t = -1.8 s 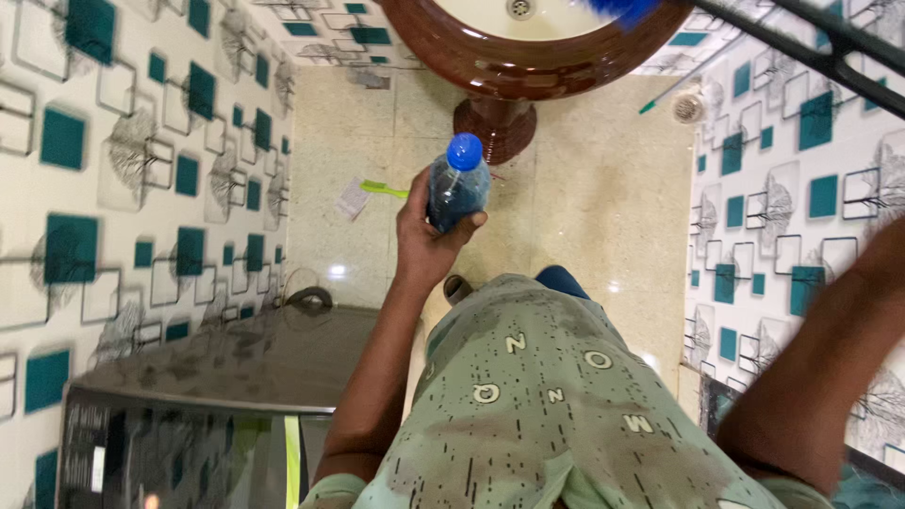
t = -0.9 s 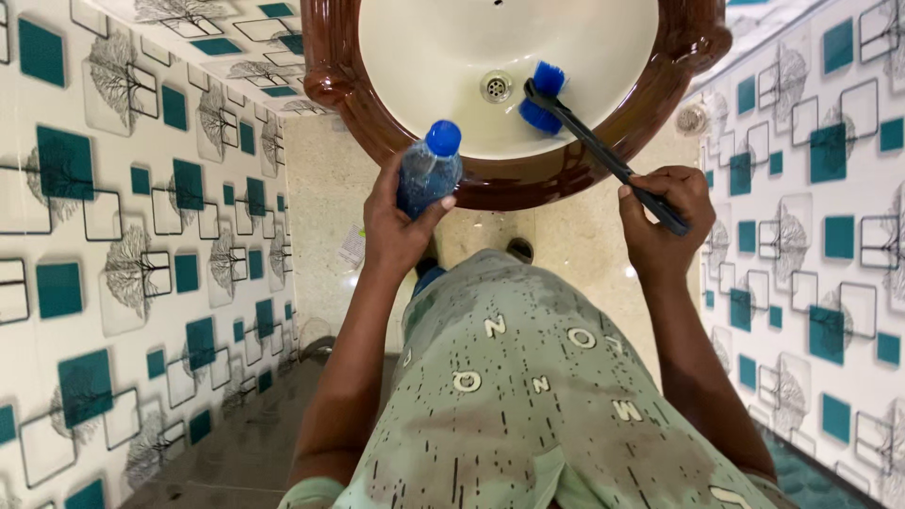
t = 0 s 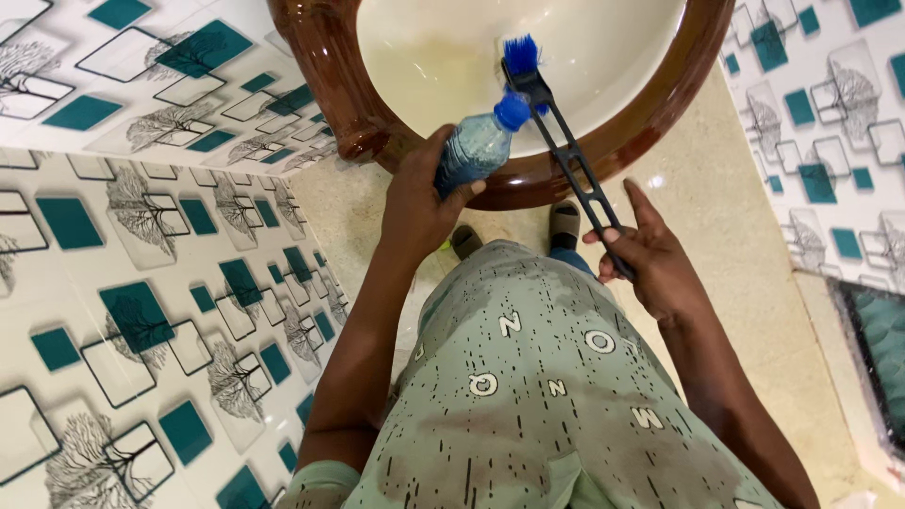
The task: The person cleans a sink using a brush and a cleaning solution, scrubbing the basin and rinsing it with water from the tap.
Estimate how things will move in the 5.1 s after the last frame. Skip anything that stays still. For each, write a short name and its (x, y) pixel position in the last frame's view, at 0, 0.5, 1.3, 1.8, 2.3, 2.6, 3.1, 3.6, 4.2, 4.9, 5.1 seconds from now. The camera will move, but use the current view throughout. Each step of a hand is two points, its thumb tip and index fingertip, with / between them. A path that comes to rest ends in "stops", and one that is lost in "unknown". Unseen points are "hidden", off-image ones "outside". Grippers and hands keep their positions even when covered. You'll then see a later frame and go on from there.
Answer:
plastic bottle of blue cleaner with blue cap: (475, 148) (452, 92) (399, 97) (410, 113) (386, 100) (293, 108) (382, 81) (493, 36) (485, 76) (441, 272) (409, 338)
long black brush with blue bristles: (568, 160) (629, 124) (652, 121) (592, 118) (591, 123) (602, 126) (582, 131) (661, 115) (651, 119) (482, 226) (444, 285)
left hand: (483, 188)/(446, 127) (445, 130)/(425, 73) (409, 97)/(415, 75) (420, 108)/(425, 91) (404, 98)/(401, 94) (313, 103)/(315, 81) (385, 94)/(362, 59) (486, 50)/(483, 12) (493, 111)/(462, 62) (471, 272)/(412, 249) (443, 336)/(372, 332)
right hand: (610, 229)/(620, 195) (646, 226)/(656, 178) (665, 222)/(679, 173) (627, 219)/(630, 174) (628, 221)/(630, 175) (636, 223)/(639, 176) (626, 225)/(626, 178) (674, 234)/(689, 184) (674, 237)/(685, 187) (590, 306)/(558, 246) (552, 343)/(508, 289)

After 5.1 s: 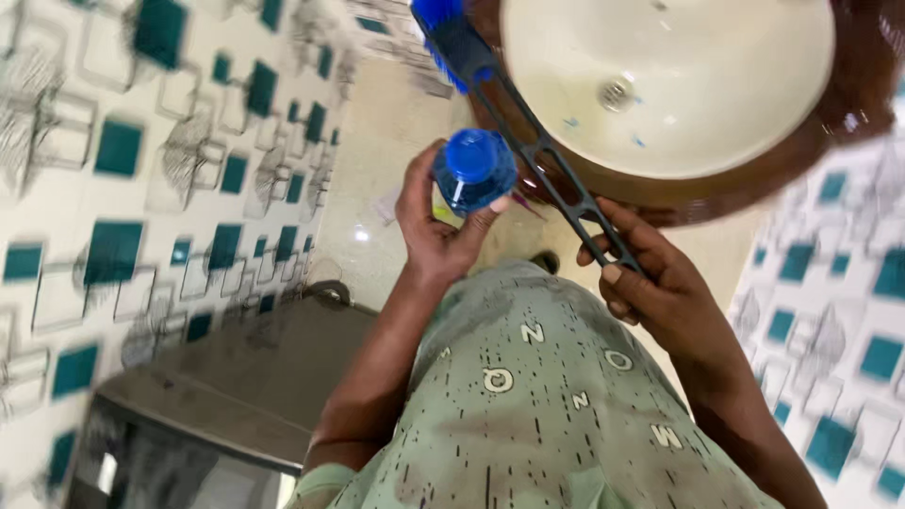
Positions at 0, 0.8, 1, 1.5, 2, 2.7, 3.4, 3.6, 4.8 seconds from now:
plastic bottle of blue cleaner with blue cap: (474, 173) (345, 400) (286, 419) (260, 393) (251, 414) (131, 424) hidden hidden hidden
long black brush with blue bristles: (537, 150) (403, 335) (394, 353) (392, 356) (408, 362) (413, 269) (514, 146) (550, 131) (484, 113)
left hand: (503, 196)/(445, 141) (375, 396)/(318, 387) (318, 412)/(255, 415) (290, 390)/(223, 397) (286, 410)/(206, 419) (429, 343)/(415, 303) (539, 225)/(551, 219) (541, 245)/(554, 227) (492, 185)/(520, 154)
right hand: (604, 270)/(592, 198) (450, 375)/(442, 332) (432, 391)/(426, 352) (425, 389)/(416, 364) (438, 389)/(439, 360) (460, 371)/(471, 304) (529, 253)/(552, 198) (578, 213)/(586, 161) (480, 195)/(506, 187)

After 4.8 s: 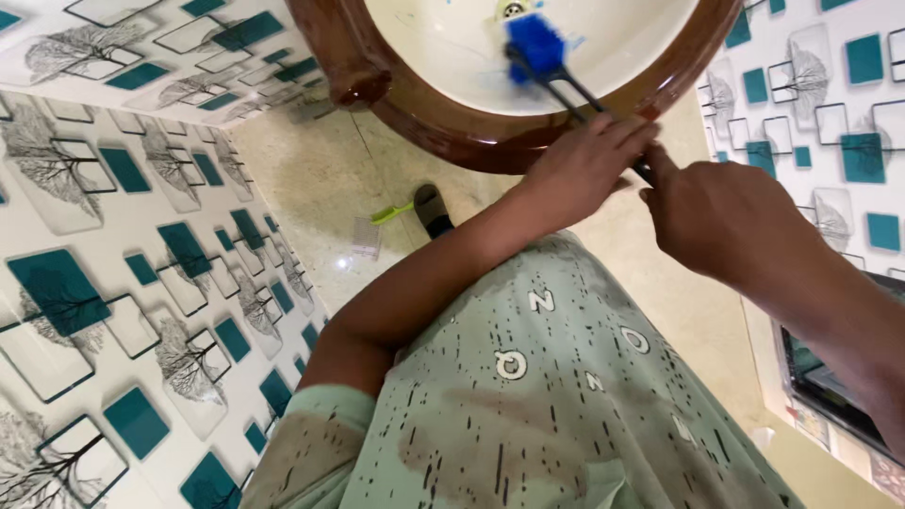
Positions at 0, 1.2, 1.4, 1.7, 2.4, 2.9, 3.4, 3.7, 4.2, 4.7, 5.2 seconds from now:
long black brush with blue bristles: (588, 113) (545, 126) (617, 113) (556, 136) (592, 153) (600, 102) (589, 107) (543, 118) (558, 106) (540, 141) (509, 117)
left hand: (628, 183)/(649, 134) (556, 163)/(561, 124) (613, 171)/(634, 115) (568, 171)/(580, 129) (602, 179)/(618, 136) (585, 143)/(606, 100) (574, 144)/(594, 107) (554, 155)/(558, 121) (564, 144)/(571, 113) (547, 170)/(551, 145) (524, 141)/(529, 125)
right hand: (655, 203)/(663, 177) (536, 184)/(540, 177) (567, 198)/(575, 181) (553, 215)/(568, 204) (579, 254)/(584, 246) (534, 217)/(536, 209) (513, 228)/(507, 223) (511, 231)/(518, 214) (537, 209)/(548, 197) (546, 234)/(554, 216) (536, 199)/(531, 179)

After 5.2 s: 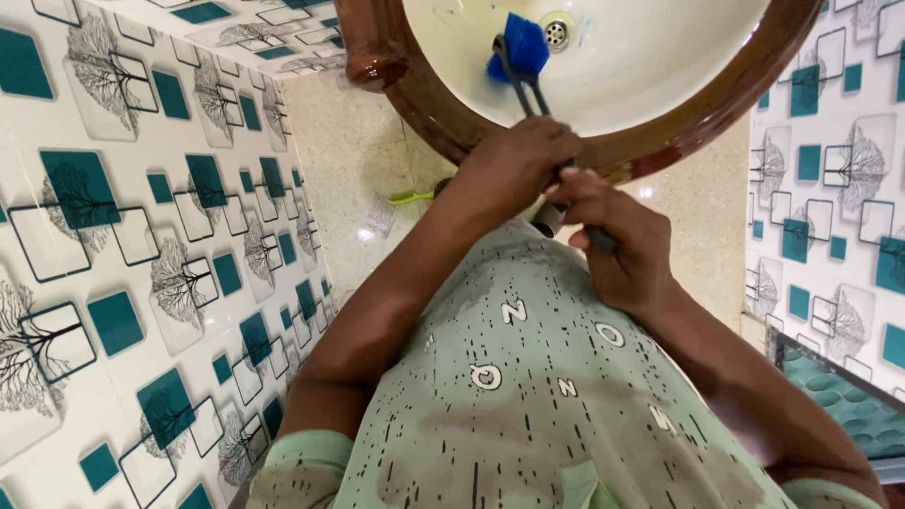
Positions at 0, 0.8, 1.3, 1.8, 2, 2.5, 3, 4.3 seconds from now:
long black brush with blue bristles: (549, 134) (551, 125) (556, 123) (561, 114) (556, 106) (591, 142) (606, 155) (547, 174)
left hand: (559, 159)/(567, 144) (558, 166)/(561, 134) (566, 147)/(572, 127) (568, 125)/(579, 110) (556, 118)/(562, 109) (589, 154)/(602, 138) (611, 158)/(611, 139) (562, 195)/(572, 167)
right hand: (560, 227)/(559, 204) (571, 207)/(570, 196) (612, 233)/(599, 216) (566, 194)/(567, 187) (550, 193)/(555, 187) (600, 223)/(606, 208) (686, 262)/(677, 231) (621, 299)/(617, 266)

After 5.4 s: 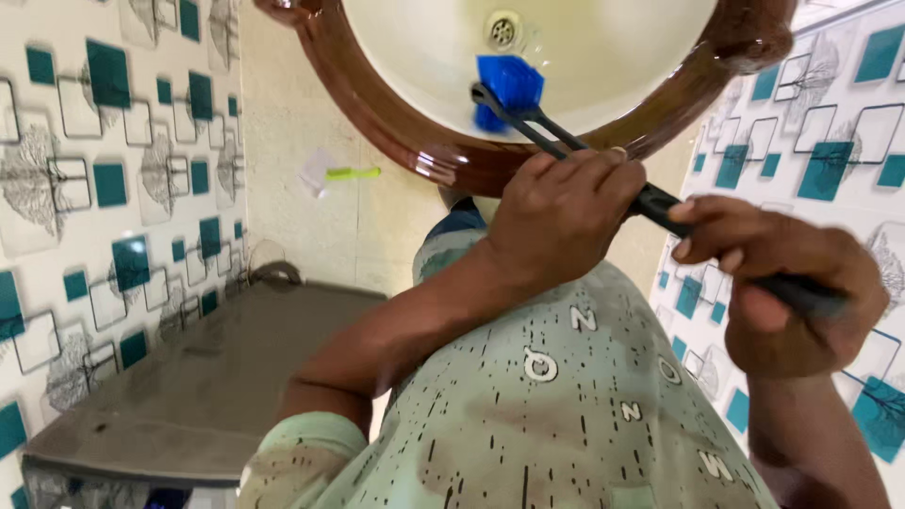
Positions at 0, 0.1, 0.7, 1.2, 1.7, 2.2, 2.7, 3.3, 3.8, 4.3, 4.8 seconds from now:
long black brush with blue bristles: (622, 184) (610, 189) (546, 157) (589, 142) (646, 147) (652, 118) (644, 94) (651, 118) (562, 121) (413, 28) (397, 1)
left hand: (624, 186)/(628, 161) (608, 196)/(615, 172) (557, 179)/(560, 143) (597, 173)/(614, 126) (659, 204)/(676, 154) (671, 159)/(671, 125) (667, 123)/(670, 99) (672, 144)/(667, 126) (579, 144)/(582, 110) (447, 76)/(435, 63) (442, 55)/(429, 42)
right hand: (742, 304)/(728, 254) (711, 313)/(696, 272) (611, 290)/(607, 238) (599, 268)/(600, 231) (655, 318)/(638, 291) (630, 282)/(620, 268) (628, 254)/(630, 237) (605, 280)/(623, 270) (553, 250)/(561, 232) (438, 144)/(440, 131) (437, 103)/(436, 97)

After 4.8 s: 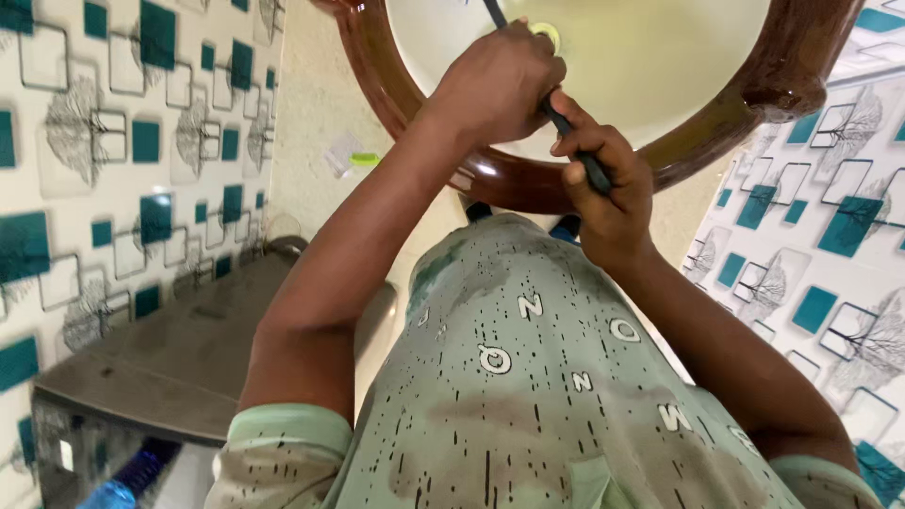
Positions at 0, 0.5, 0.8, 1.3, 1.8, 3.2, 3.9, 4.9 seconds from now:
long black brush with blue bristles: (529, 68) (523, 112) (519, 83) (535, 98) (495, 54) (554, 167) (560, 168) (662, 216)
left hand: (550, 111)/(539, 98) (545, 154)/(546, 129) (540, 114)/(563, 98) (567, 153)/(561, 153) (517, 101)/(529, 93) (597, 215)/(607, 201) (552, 172)/(586, 135) (675, 237)/(699, 214)
right hand: (573, 170)/(567, 161) (534, 198)/(540, 183) (545, 202)/(545, 188) (578, 218)/(578, 167) (520, 160)/(541, 104) (579, 273)/(585, 228) (446, 194)/(458, 187) (558, 274)/(591, 258)

